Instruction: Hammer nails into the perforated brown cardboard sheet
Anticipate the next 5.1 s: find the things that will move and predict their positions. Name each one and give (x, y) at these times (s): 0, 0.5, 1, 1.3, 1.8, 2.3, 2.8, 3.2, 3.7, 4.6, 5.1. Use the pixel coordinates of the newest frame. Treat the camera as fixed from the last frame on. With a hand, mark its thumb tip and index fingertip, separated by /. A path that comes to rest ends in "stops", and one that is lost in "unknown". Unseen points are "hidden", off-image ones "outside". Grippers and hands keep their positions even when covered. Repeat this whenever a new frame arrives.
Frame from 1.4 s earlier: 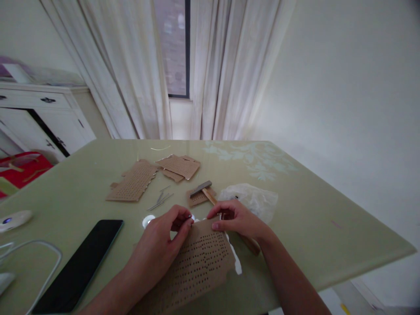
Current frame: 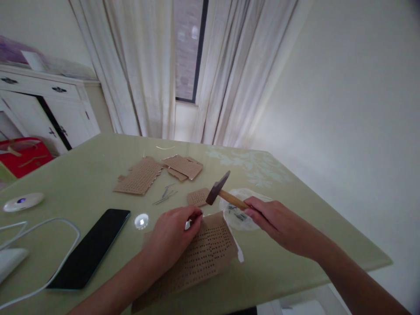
wooden-handled hammer: (238, 203) (231, 208) (232, 207) (234, 208) (243, 221) (243, 215) (226, 211) (225, 214) (242, 216) (252, 230) (253, 232)
large perforated cardboard sheet: (194, 255) (193, 255) (194, 254) (194, 253) (200, 244) (179, 239) (180, 232) (180, 234) (182, 234) (187, 237) (187, 237)
left hand: (200, 216)/(202, 219) (198, 216)/(199, 220) (198, 217)/(199, 221) (198, 218)/(198, 222) (207, 276)/(204, 216) (202, 266)/(216, 243) (197, 260)/(217, 245) (199, 261)/(217, 246) (205, 265)/(218, 247) (160, 198)/(157, 197) (206, 195)/(204, 198)
right hand: (244, 209)/(243, 213) (240, 218)/(239, 223) (237, 219)/(239, 225) (241, 217)/(243, 224) (236, 214)/(234, 224) (243, 219)/(244, 230) (232, 218)/(233, 223) (231, 221)/(232, 227) (237, 206)/(231, 214) (251, 215)/(238, 216) (249, 216)/(237, 217)

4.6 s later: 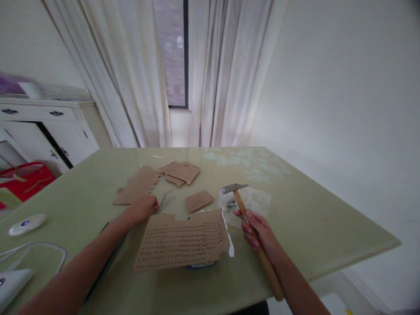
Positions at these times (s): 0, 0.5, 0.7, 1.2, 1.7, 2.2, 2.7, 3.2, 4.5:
wooden-handled hammer: (249, 226) (249, 227) (249, 228) (249, 228) (248, 226) (225, 205) (226, 204) (225, 207) (244, 210)
large perforated cardboard sheet: (184, 240) (184, 240) (184, 240) (185, 241) (185, 242) (187, 243) (187, 243) (187, 244) (176, 234)
blue plastic basket: (201, 264) (201, 264) (201, 264) (201, 264) (201, 264) (201, 264) (201, 264) (201, 264) (210, 257)
small metal nail: hidden (200, 198) (200, 206) (201, 209) (203, 210) (202, 210) (200, 210) stops
left hand: (159, 205)/(156, 205) (199, 197)/(198, 200) (200, 203)/(200, 208) (198, 206)/(200, 211) (201, 208)/(203, 214) (199, 208)/(202, 212) (198, 209)/(202, 213) (199, 212)/(203, 217) (188, 260)/(209, 236)
right hand: (246, 211)/(236, 214) (245, 213)/(235, 215) (245, 213)/(235, 215) (245, 213)/(235, 216) (241, 214)/(234, 218) (231, 212)/(238, 221) (229, 212)/(235, 220) (228, 215)/(232, 222) (249, 219)/(244, 220)

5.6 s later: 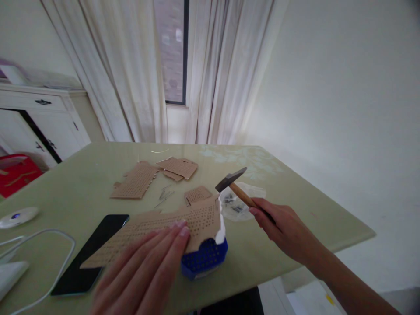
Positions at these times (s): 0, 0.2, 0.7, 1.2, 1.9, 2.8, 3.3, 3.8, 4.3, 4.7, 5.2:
wooden-handled hammer: (247, 200) (247, 201) (230, 205) (219, 207) (220, 204) (217, 210) (221, 207) (219, 209) (218, 210) (239, 211) (243, 216)
large perforated cardboard sheet: (164, 228) (172, 251) (175, 252) (175, 240) (174, 241) (174, 239) (175, 238) (175, 238) (174, 234) (175, 222) (181, 226)
blue plastic basket: (205, 258) (200, 224) hidden hidden hidden hidden hidden hidden hidden (203, 201) (203, 201)
left hand: (162, 267)/(190, 239) (194, 289)/(209, 258) (201, 281)/(212, 258) (198, 260)/(210, 244) (205, 254)/(207, 241) (204, 252)/(209, 240) (209, 253)/(212, 236) (211, 256)/(214, 236) (202, 248)/(212, 233) (192, 242)/(210, 225) (171, 197)/(168, 197)
right hand: (250, 209)/(246, 209) (250, 209)/(246, 209) (234, 212)/(234, 217) (222, 213)/(225, 219) (225, 211)/(226, 215) (225, 217)/(226, 222) (226, 215)/(226, 219) (223, 218)/(221, 220) (223, 217)/(227, 225) (235, 197)/(226, 202) (243, 202)/(232, 201)

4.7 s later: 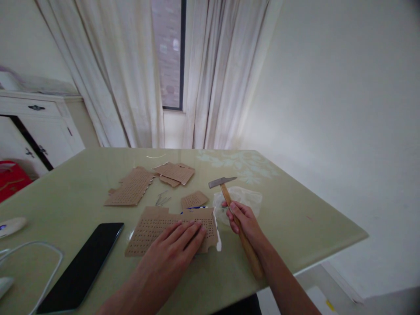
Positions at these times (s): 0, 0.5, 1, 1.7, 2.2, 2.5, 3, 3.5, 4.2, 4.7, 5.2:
wooden-handled hammer: (235, 216) (239, 221) (239, 222) (241, 224) (241, 224) (241, 225) (234, 233) (233, 236) (235, 235) (236, 234) (239, 233)
large perforated cardboard sheet: (171, 229) (177, 233) (177, 233) (177, 233) (177, 233) (177, 233) (177, 235) (174, 238) (177, 240) stops
small metal nail: hidden hidden hidden (163, 190) (197, 200) (196, 201) (195, 205) stops
left hand: (188, 249)/(206, 231) (167, 203)/(165, 203) (168, 205)/(168, 201) (167, 195)/(164, 195) (198, 201)/(195, 203) (198, 202)/(196, 205) (195, 204)/(194, 206) (193, 206)/(192, 208) (195, 204)/(193, 207) stops
right hand: (231, 202)/(223, 207) (239, 206)/(228, 206) (238, 207)/(228, 207) (239, 208)/(229, 207) (239, 208)/(229, 208) (236, 211)/(228, 210) (221, 257)/(222, 214) (214, 253)/(221, 218) (218, 242)/(224, 220) (221, 234)/(225, 219) (220, 238)/(230, 216)

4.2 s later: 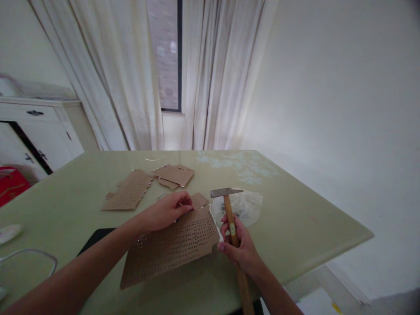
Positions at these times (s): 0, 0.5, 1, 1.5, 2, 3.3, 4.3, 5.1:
right hand: (217, 246)/(223, 223) (219, 238)/(224, 222) (219, 242)/(230, 218) (214, 248)/(225, 221) (215, 250)/(228, 222) (220, 238)/(227, 220) stops

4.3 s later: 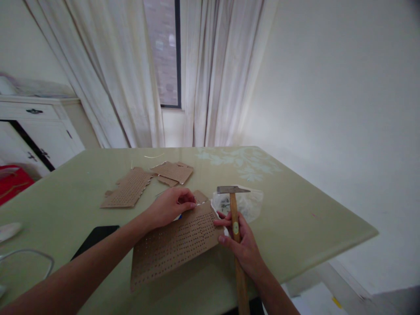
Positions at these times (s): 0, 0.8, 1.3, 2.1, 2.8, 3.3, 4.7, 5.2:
wooden-handled hammer: (236, 237) (237, 236) (238, 236) (238, 237) (238, 237) (224, 194) (220, 203) (220, 202)
large perforated cardboard sheet: (176, 243) (177, 243) (177, 243) (178, 243) (178, 242) (181, 241) stops
left hand: (196, 205)/(194, 207) (195, 201)/(193, 207) (195, 204)/(195, 208) (196, 206)/(196, 209) (195, 206)/(195, 210) (195, 207)/(196, 211) (204, 240)/(196, 216) (201, 244)/(194, 220)
right hand: (219, 236)/(227, 220) (220, 236)/(227, 220) (220, 234)/(225, 220) (220, 234)/(226, 220) (230, 222)/(227, 217) (222, 206)/(224, 205) (221, 217)/(221, 213) (220, 216)/(222, 216)

